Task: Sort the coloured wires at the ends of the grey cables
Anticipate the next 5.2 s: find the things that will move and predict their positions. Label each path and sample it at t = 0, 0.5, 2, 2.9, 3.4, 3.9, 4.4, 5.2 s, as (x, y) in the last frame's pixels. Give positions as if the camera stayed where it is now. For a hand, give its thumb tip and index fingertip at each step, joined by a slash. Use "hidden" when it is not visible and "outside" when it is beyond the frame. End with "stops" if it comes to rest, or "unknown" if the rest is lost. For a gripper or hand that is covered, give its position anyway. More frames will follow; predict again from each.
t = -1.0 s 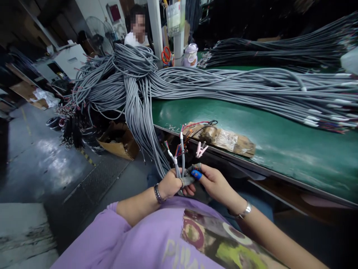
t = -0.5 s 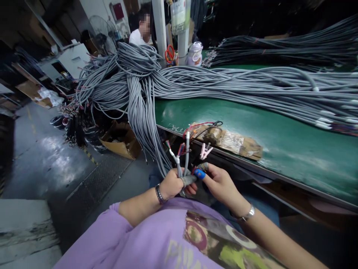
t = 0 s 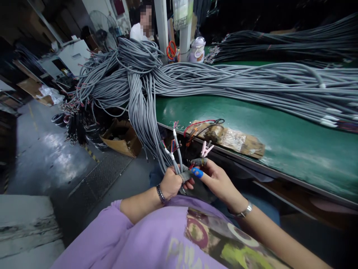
bunch of grey cables with coloured wire ends: (178, 164) (175, 163) (184, 164) (180, 162) (177, 163) (180, 164) (179, 165) (187, 155)
left hand: (196, 170)/(191, 176) (191, 167)/(187, 174) (200, 173)/(191, 180) (195, 170)/(190, 178) (193, 171)/(187, 176) (196, 172)/(188, 180) (194, 171)/(188, 177) (205, 163)/(197, 167)
right hand: (193, 169)/(194, 168) (195, 173)/(200, 176) (200, 163)/(203, 169) (198, 170)/(199, 173) (202, 167)/(201, 169) (194, 173)/(198, 175) (197, 169)/(200, 172) (210, 140)/(200, 148)

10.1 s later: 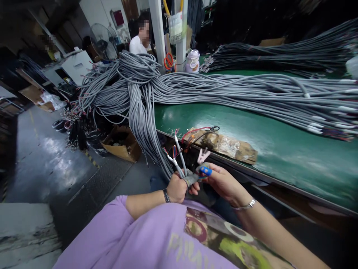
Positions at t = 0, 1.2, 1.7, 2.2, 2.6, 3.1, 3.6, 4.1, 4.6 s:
left hand: (199, 174)/(196, 182) (202, 167)/(201, 174) (200, 166)/(196, 172) (201, 167)/(198, 174) (196, 167)/(193, 174) (200, 164)/(196, 173) (197, 168)/(195, 175) (198, 165)/(196, 173) (196, 168)/(194, 175)

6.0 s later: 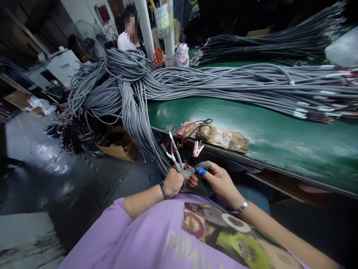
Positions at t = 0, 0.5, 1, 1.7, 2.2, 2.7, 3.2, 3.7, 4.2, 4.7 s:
bunch of grey cables with coloured wire ends: (178, 163) (174, 163) (172, 163) (173, 163) (174, 158) (180, 154) (179, 157) (180, 156) (180, 156) (178, 160)
left hand: (196, 168)/(194, 175) (190, 165)/(189, 171) (188, 164)/(186, 170) (188, 163)/(186, 170) (191, 164)/(188, 169) (197, 161)/(195, 165) (195, 163)/(193, 169) (197, 161)/(195, 167) (196, 161)/(192, 165) (196, 166)/(194, 173)
right hand: (197, 168)/(200, 172) (191, 164)/(195, 168) (187, 162)/(186, 164) (187, 160)/(191, 166) (202, 149)/(196, 156) (203, 140)/(193, 151) (205, 141)/(195, 150) (204, 142)/(192, 148) (203, 141)/(195, 148) (204, 142)/(197, 149)

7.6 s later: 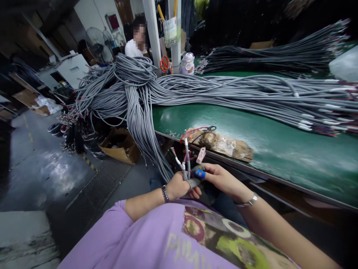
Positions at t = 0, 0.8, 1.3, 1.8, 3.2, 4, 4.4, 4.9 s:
bunch of grey cables with coloured wire ends: (186, 170) (180, 168) (175, 167) (180, 161) (184, 163) (182, 161) (183, 161) (180, 164)
left hand: (205, 180)/(200, 188) (198, 176)/(197, 183) (191, 168)/(194, 175) (199, 166)/(203, 174) (202, 169)/(203, 177) (199, 169)/(200, 176) (201, 170)/(202, 177) (198, 168)/(201, 175)
right hand: (197, 174)/(197, 177) (191, 170)/(195, 172) (198, 166)/(199, 171) (205, 152)/(195, 162) unknown

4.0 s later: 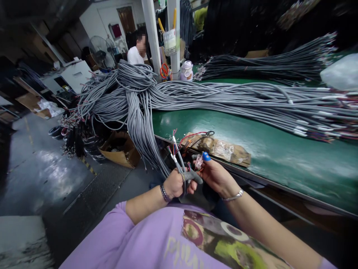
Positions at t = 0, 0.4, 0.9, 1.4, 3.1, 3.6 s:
bunch of grey cables with coloured wire ends: (181, 165) (182, 165) (179, 168) (181, 168) (185, 168) (183, 174)
left hand: (198, 173)/(199, 180) (200, 174)/(200, 181) (197, 172)/(200, 179) (199, 171)/(201, 179) (201, 172)/(204, 181) (199, 183)/(203, 188)

